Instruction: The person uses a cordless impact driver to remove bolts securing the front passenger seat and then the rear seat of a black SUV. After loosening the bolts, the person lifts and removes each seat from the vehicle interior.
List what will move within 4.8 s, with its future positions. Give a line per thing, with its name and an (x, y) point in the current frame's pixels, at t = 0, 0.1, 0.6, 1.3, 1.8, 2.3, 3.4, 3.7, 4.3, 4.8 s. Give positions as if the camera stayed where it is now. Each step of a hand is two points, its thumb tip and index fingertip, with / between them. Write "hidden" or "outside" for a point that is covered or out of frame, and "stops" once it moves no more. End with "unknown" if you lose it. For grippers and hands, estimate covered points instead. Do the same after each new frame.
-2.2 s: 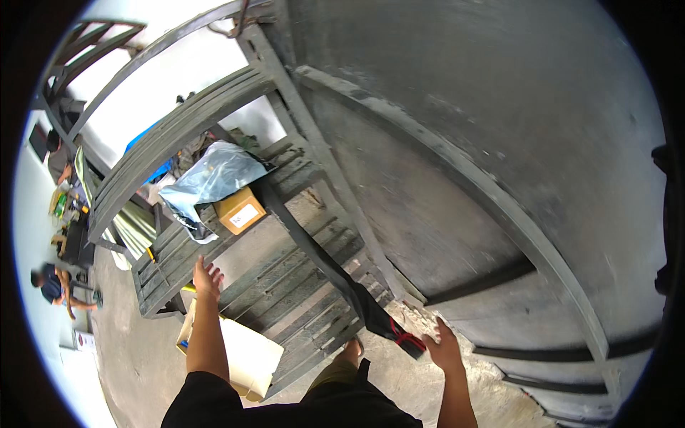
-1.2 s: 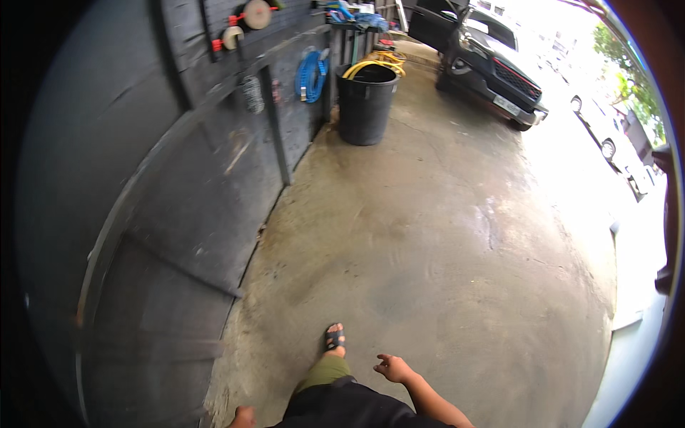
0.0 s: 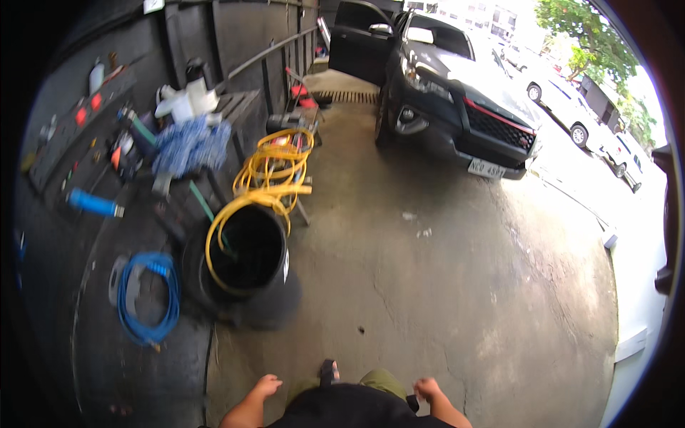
left hand: (282, 385)/(279, 382) (300, 329)/(297, 324) (329, 212)/(326, 212) (340, 112)/(340, 113) (328, 101)/(327, 102) (333, 60)/(332, 61) (309, 54)/(309, 55) (315, 56)/(316, 57) (344, 55)/(345, 57) (370, 54)/(372, 57)
right hand: (416, 383)/(415, 385) (417, 376)/(418, 378) (426, 229)/(427, 231) (373, 122)/(374, 124) (360, 90)/(360, 92) (336, 61)/(335, 62) (318, 52)/(319, 53) (330, 59)/(331, 60) (358, 71)/(359, 73) (377, 62)/(379, 63)

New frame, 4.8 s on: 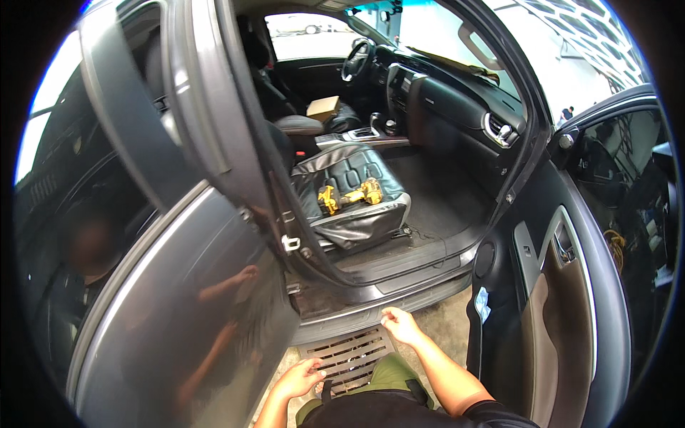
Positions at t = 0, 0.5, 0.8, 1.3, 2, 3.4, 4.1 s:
yellow and black cordless impact driver: (351, 197) (352, 196) (348, 203) (370, 198) (376, 215) (434, 238) (449, 251)
dark metal socket bit: hidden (369, 172) (368, 176) (372, 177) hidden (412, 199) (420, 229)
left hand: (325, 375)/(321, 364) (363, 296)/(352, 293) (367, 279)/(358, 276) (332, 219)/(330, 215) (345, 217)/(343, 212) (412, 197)/(407, 191) (424, 230)/(421, 235)
right hand: (382, 323)/(382, 313) (340, 209)/(336, 191) (338, 209)/(329, 196) (364, 209)/(353, 183) (378, 220)/(383, 221) (424, 241)/(425, 235) (441, 256)/(441, 242)

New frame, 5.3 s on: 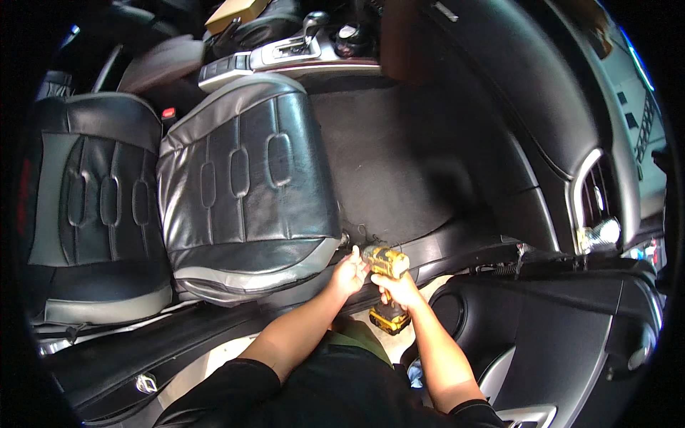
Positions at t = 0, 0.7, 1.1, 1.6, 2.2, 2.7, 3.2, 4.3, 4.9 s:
yellow and black cordless impact driver: (387, 286) (384, 259) (386, 259) (386, 258) (389, 253) (389, 252) (389, 252) (389, 254) (387, 258)
dark metal socket bit: (354, 250) (348, 243) (347, 243) (345, 242) (346, 238) hidden hidden hidden hidden
left hand: (354, 246)/(360, 254) (350, 259)/(353, 257) (342, 284)/(343, 281) (350, 269)/(347, 260) (398, 209)/(393, 203) (392, 217)/(389, 220) (393, 217)/(390, 220) (389, 223)/(388, 228) (391, 227)/(391, 230)
right hand: (374, 279)/(376, 274) (365, 251)/(369, 253) (365, 254)/(369, 255) (372, 254)/(370, 249) (379, 252)/(371, 244) (377, 248)/(372, 242) (376, 247)/(374, 243) (372, 252)/(372, 245) (371, 253)/(376, 249)

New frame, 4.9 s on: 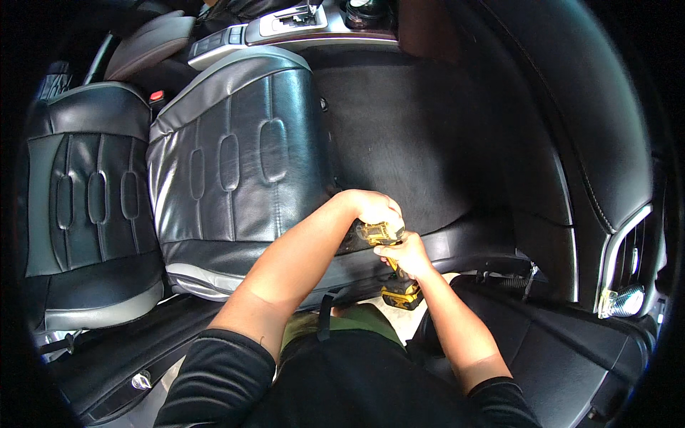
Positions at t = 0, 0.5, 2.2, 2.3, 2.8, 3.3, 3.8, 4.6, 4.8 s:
yellow and black cordless impact driver: (391, 258) (391, 259) (394, 252) (395, 248) (396, 248) (393, 255) (395, 255) (398, 268) (395, 275)
left hand: (399, 226)/(398, 226) (400, 227)/(398, 225) (397, 227)/(392, 224) (397, 227)/(392, 223) (400, 229)/(396, 220) (403, 230)/(393, 229) (404, 225)/(393, 222) (399, 202)/(383, 200) (384, 204)/(372, 207)
right hand: (374, 251)/(380, 246) (377, 253)/(377, 242) (375, 250)/(381, 239) (377, 249)/(384, 237) (381, 248)/(387, 236) (376, 253)/(377, 239) (377, 251)/(379, 239) (383, 261)/(382, 252) (385, 265)/(383, 253)

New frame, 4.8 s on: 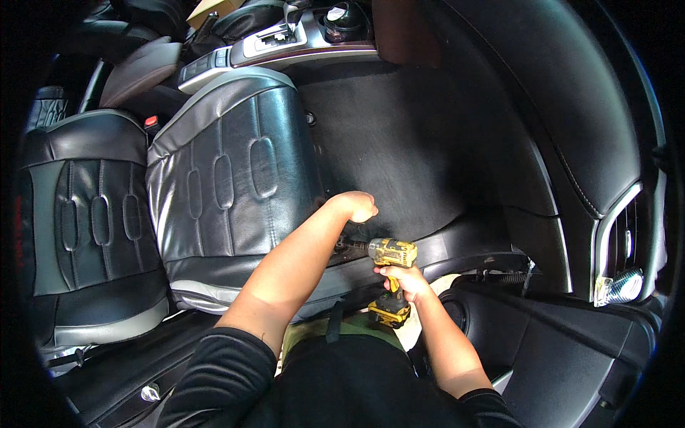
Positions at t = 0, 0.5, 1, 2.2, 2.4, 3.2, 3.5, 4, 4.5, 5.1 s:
yellow and black cordless impact driver: (393, 279) (390, 286) (395, 292) (387, 315) (387, 315) (385, 300) (384, 301) (388, 291) (408, 279) (413, 276)
dark metal socket bit: (353, 247) (362, 231) (369, 213) (336, 241) (336, 240) hidden hidden (375, 222) (398, 225) (406, 217)
left hand: (377, 211)/(366, 215) (342, 239)/(349, 228) (380, 202)/(378, 204) (332, 239)/(338, 234) (338, 239)/(343, 232) (336, 244)/(342, 237) (342, 245)/(345, 236) (369, 231)/(372, 227) (392, 239)/(402, 232) (401, 240)/(405, 234)
right hand: (382, 270)/(380, 259) (382, 276)/(380, 267) (392, 280)/(394, 269) (384, 305)/(389, 295) (383, 306)/(388, 296) (379, 291)/(383, 281) (378, 292)/(381, 282) (384, 283)/(388, 271) (403, 270)/(411, 254) (403, 269)/(413, 256)

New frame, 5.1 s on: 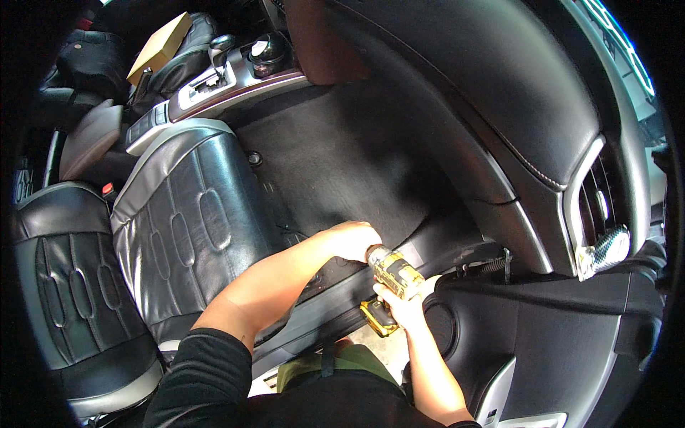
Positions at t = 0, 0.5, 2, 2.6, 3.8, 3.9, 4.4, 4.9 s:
yellow and black cordless impact driver: (389, 292) (393, 276) (293, 156) (293, 157) (297, 159) (298, 161) (308, 182) (323, 182)
dark metal socket bit: (369, 236) (374, 226) hidden hidden hidden hidden hidden (290, 168)
left hand: (369, 260)/(372, 253) (375, 207)/(380, 198) (258, 150)/(266, 151) (281, 114)/(277, 121) (275, 114)/(268, 138) (272, 122)/(264, 142) (258, 175)/(261, 178) (275, 177)/(285, 166)
right hand: (377, 288)/(384, 273) (395, 272)/(392, 251) (270, 150)/(271, 151) (271, 152)/(274, 153) (279, 157)/(282, 156) (279, 155)/(281, 156) (296, 173)/(292, 168) (317, 171)/(310, 166)

